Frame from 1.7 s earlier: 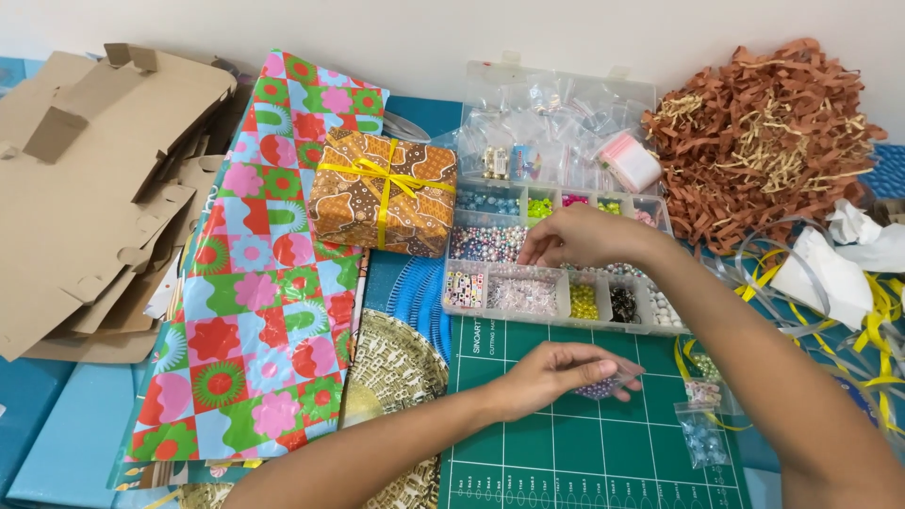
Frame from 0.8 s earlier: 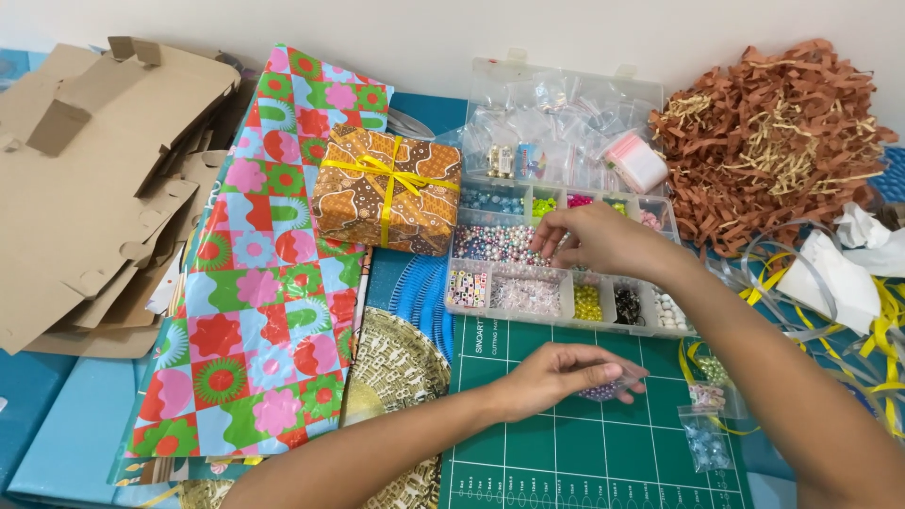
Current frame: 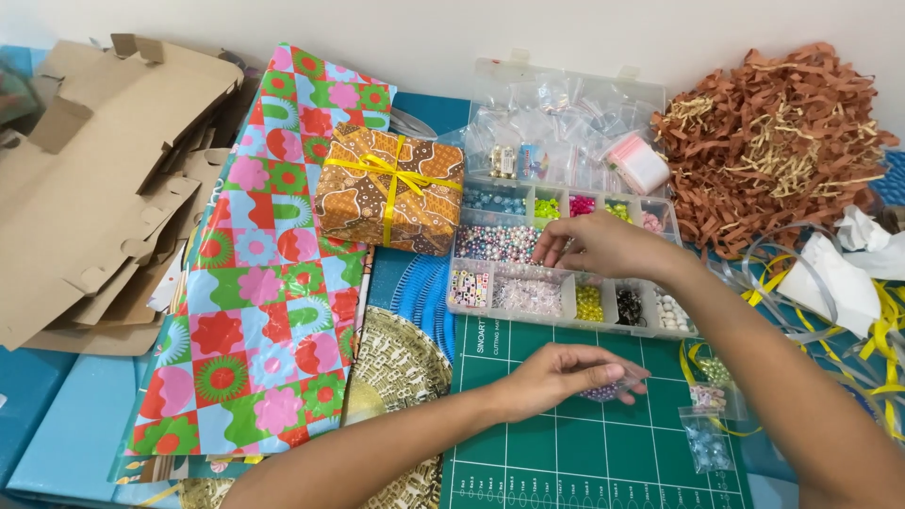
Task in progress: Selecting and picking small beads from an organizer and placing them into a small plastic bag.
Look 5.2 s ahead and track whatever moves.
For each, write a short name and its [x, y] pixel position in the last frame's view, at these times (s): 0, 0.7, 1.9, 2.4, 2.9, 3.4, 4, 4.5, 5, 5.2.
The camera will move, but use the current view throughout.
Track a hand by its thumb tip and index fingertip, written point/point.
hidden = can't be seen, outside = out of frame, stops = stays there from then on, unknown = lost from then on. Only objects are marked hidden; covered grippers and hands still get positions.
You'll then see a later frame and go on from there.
small clear plastic bag of purple beads: [608, 383] [608, 384] [621, 378] [619, 385] [625, 380] [624, 378] [626, 395] stops
left hand: [618, 373]/[644, 372] [618, 373]/[644, 371] [620, 371]/[646, 365] [618, 377]/[640, 377] [620, 370]/[643, 368] [635, 402]/[643, 391] [622, 373]/[647, 372] [619, 378]/[641, 380] [629, 374]/[652, 378] [623, 380]/[652, 381]
right hand: [559, 262]/[540, 265] [566, 264]/[550, 256] [657, 362]/[643, 354] [659, 391]/[635, 396] [652, 384]/[654, 369] [646, 383]/[652, 373] [645, 390]/[643, 385] [640, 389]/[632, 384] [639, 317]/[631, 316] [561, 269]/[545, 263]

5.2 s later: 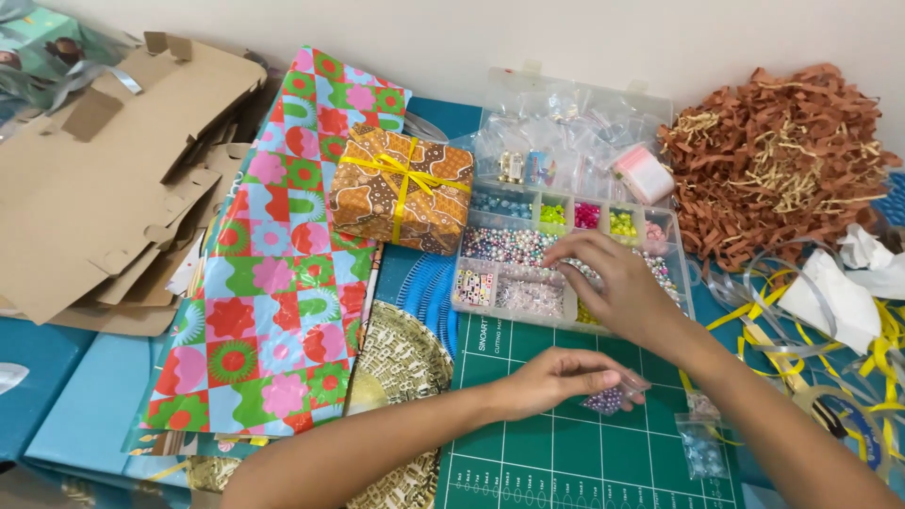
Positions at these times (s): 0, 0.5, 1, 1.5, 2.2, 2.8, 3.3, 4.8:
right hand: [561, 270]/[545, 264] [521, 245]/[478, 238] [489, 254]/[482, 244] [513, 238]/[504, 233] [556, 240]/[541, 232] [595, 269]/[597, 263] [649, 371]/[640, 362] [650, 376]/[636, 367]

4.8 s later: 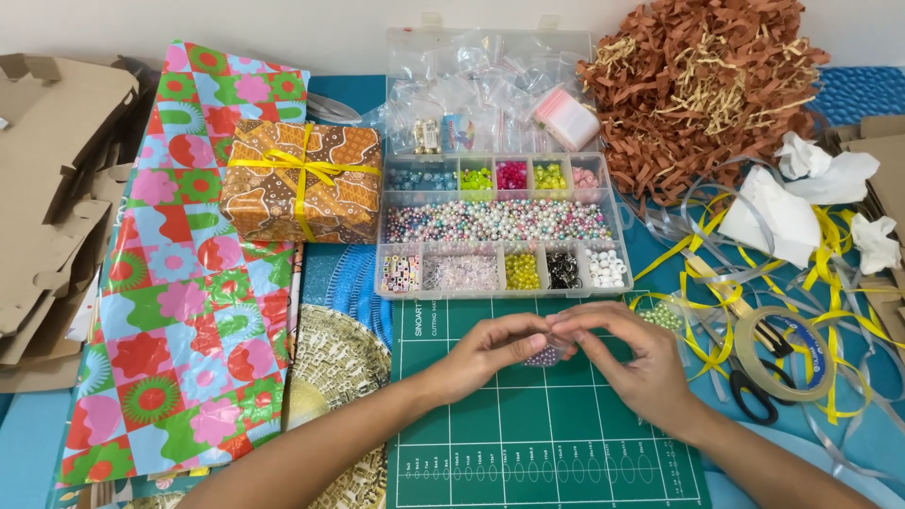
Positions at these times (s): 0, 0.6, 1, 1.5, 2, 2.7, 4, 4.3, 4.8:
right hand: [573, 337]/[557, 330] [480, 237]/[468, 231] [444, 236]/[448, 241] [447, 238]/[437, 241] [449, 231]/[443, 240] [450, 235]/[453, 247] [496, 212]/[483, 196] [501, 224]/[506, 193] [554, 294]/[548, 267]

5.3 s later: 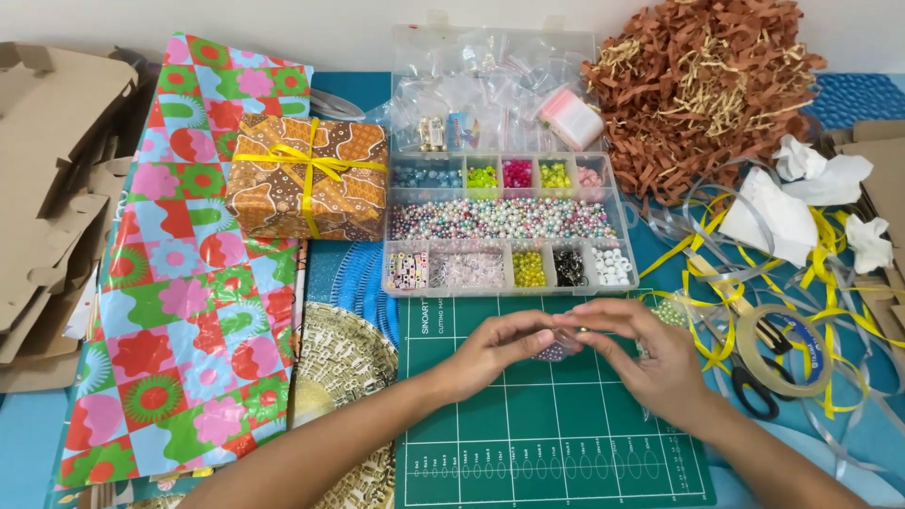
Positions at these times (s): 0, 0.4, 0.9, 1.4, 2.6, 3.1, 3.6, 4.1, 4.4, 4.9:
right hand: [584, 342]/[585, 306] [589, 330]/[579, 304] [583, 330]/[572, 309] [578, 334]/[562, 319] [484, 209]/[484, 199] [467, 244]/[451, 250] [464, 213]/[461, 200] [457, 216]/[451, 227] [451, 223]/[452, 234] [456, 222]/[449, 240]

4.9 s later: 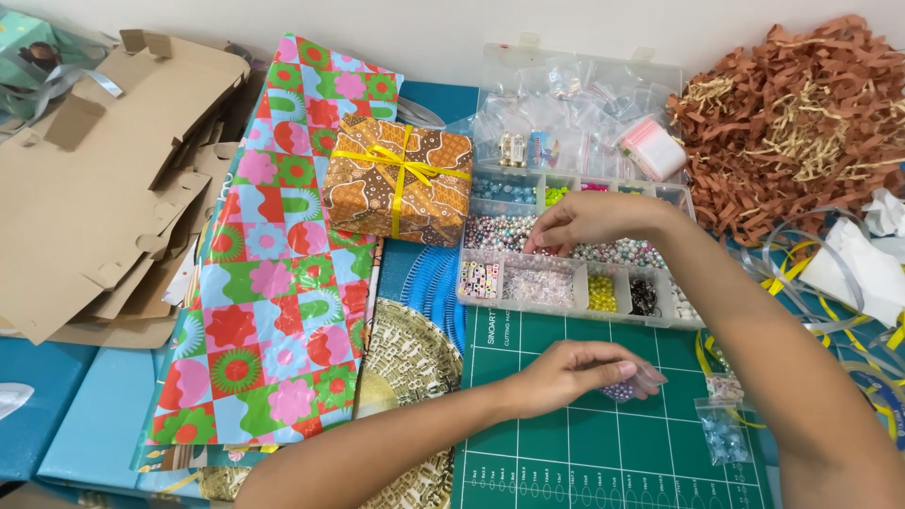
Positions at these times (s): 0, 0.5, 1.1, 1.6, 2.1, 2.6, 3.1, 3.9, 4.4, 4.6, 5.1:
right hand: [537, 241]/[524, 257] [547, 247]/[527, 258] [522, 216]/[511, 212] [529, 235]/[524, 250] [521, 241]/[517, 250] [528, 252]/[524, 256] [537, 253]/[524, 258] [601, 261]/[591, 227] [664, 376]/[670, 356] [664, 379]/[668, 361] [665, 377]/[657, 360]

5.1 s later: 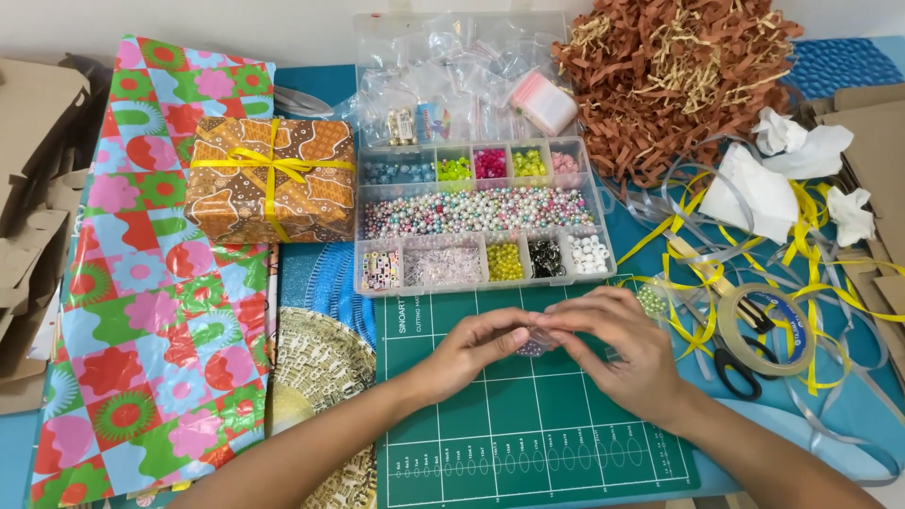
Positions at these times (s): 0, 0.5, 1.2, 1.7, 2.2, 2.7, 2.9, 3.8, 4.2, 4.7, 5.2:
small clear plastic bag of purple beads: [534, 341] [531, 342] [535, 348] [524, 352] [524, 354] [516, 352] [520, 357] stops
left hand: [525, 337]/[551, 323] [548, 367]/[562, 358] [543, 368]/[562, 353] [529, 339]/[556, 330] [526, 342]/[550, 330] [529, 335]/[551, 326] [525, 347]/[551, 333] stops
right hand: [552, 336]/[541, 322] [549, 346]/[558, 334] [545, 344]/[547, 335] [547, 346]/[546, 335] [543, 350]/[538, 338] [387, 228]/[375, 228] [367, 229]/[361, 237] [433, 214]/[428, 205] [415, 226]/[397, 235] [414, 228]/[410, 234] [413, 213]/[413, 209]

